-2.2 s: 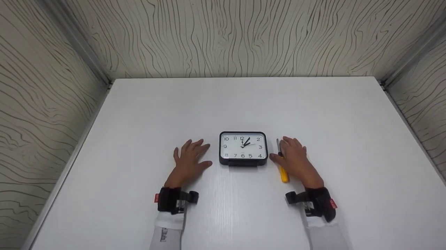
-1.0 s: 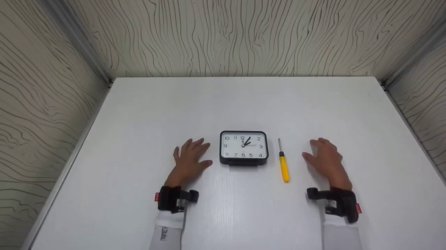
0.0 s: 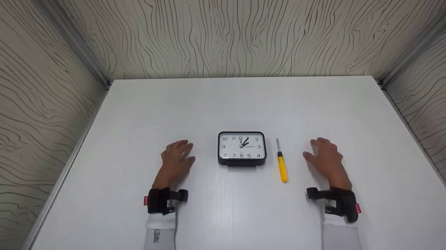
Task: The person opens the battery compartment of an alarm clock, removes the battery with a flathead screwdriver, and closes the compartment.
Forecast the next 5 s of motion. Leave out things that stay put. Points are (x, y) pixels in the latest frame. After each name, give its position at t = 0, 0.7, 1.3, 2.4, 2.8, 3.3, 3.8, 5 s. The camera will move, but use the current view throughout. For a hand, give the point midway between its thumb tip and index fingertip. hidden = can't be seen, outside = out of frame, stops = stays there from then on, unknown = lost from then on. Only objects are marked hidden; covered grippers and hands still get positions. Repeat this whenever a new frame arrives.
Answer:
yellow-handled flathead screwdriver: (281, 160) (281, 160) (281, 160) (281, 160) (281, 160) (279, 160) (270, 161) (270, 161)
left hand: (199, 156) (190, 156) (190, 155) (202, 156) (210, 158) (215, 158) (212, 158) (193, 156)
right hand: (313, 154) (316, 153) (315, 153) (298, 152) (292, 153) (289, 152) (290, 152) (308, 152)

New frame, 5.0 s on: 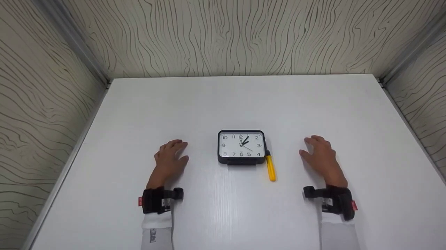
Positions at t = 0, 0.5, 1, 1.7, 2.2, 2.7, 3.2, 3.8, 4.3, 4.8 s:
left hand: (193, 155) (195, 155) (203, 155) (212, 157) stops
right hand: (308, 151) (306, 151) (296, 151) (285, 152) (283, 152) (279, 155) (279, 156) (286, 155) (293, 154) (280, 156)

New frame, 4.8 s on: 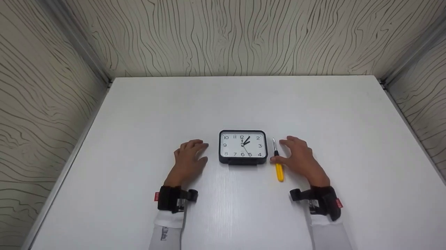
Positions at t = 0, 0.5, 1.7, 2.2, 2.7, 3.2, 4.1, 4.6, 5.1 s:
yellow-handled flathead screwdriver: (277, 160) (286, 159) (280, 159) (284, 159) (293, 157) (295, 157) (285, 160) (285, 160) hidden
left hand: (213, 156) (213, 156) (213, 156) (213, 156) (213, 156) (217, 155) (230, 160) (231, 161) (239, 162)
right hand: (281, 156) (295, 155) (281, 158) (285, 160) (293, 159) (294, 156) (268, 153) (267, 158) (261, 159)

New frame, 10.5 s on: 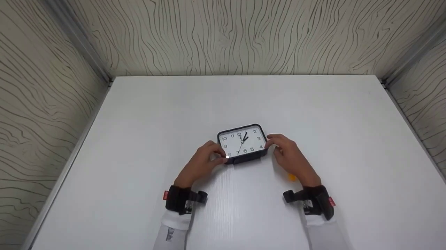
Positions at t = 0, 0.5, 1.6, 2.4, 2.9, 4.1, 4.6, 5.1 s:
black rectangular alarm clock: (242, 144) (246, 146) (243, 154) (242, 152) (242, 152) (242, 150) (243, 153) (244, 154)
left hand: (231, 166) (230, 161) (248, 163) (236, 167) (235, 160) (236, 157) (231, 154) (232, 152)
right hand: (276, 155) (276, 160) (258, 157) (264, 154) stops

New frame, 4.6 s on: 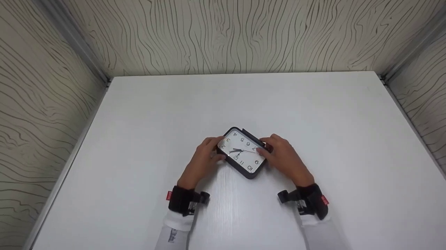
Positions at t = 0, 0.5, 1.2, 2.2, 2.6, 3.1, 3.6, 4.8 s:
left hand: (230, 152) (231, 151) (239, 156) (245, 160) (243, 163) stops
right hand: (263, 151) (261, 152) (254, 160) (256, 153) (261, 152) (263, 152) (266, 153) (260, 160)

